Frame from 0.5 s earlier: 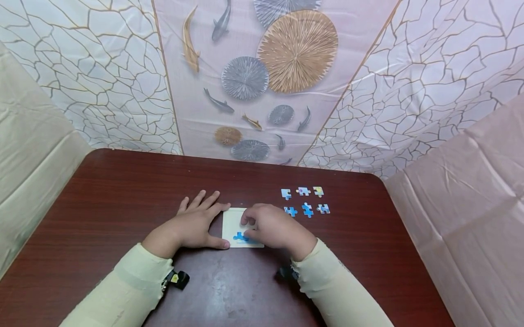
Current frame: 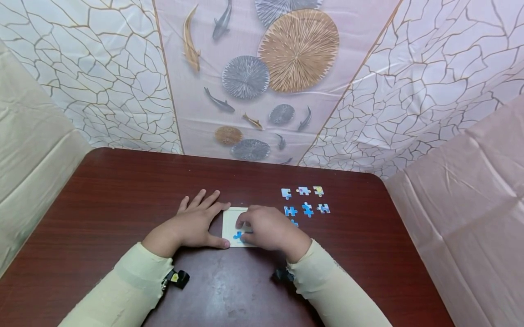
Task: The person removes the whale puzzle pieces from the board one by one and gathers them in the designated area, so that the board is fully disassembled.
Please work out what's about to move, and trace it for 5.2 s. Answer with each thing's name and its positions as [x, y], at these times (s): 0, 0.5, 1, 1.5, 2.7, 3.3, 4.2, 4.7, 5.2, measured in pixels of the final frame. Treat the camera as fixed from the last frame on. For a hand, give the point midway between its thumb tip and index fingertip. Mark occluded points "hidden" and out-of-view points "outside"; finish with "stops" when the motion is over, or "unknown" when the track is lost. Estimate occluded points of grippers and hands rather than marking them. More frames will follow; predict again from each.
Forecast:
blue puzzle edge piece: [240, 237] [240, 236] [240, 236] [240, 238] [255, 235] [292, 225] [311, 227] stops
right hand: [246, 232] [246, 235] [248, 235] [249, 234] [266, 231] [299, 219] [318, 219] stops

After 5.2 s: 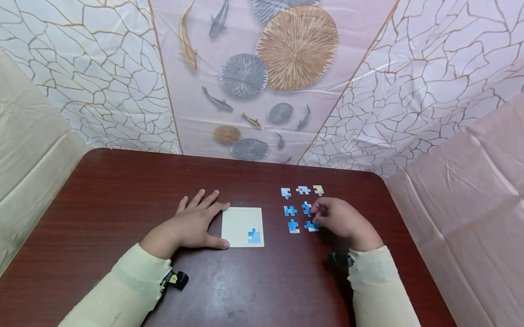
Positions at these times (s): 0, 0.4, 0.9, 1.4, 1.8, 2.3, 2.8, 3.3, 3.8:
light blue puzzle corner piece: [254, 236] [254, 236] [254, 236] [253, 236] [254, 236] [249, 235] [255, 234] [284, 225] [324, 221]
right hand: [317, 216] [301, 216] [263, 231] [259, 235] [259, 235] [255, 231] [259, 227] [287, 216] [326, 212]

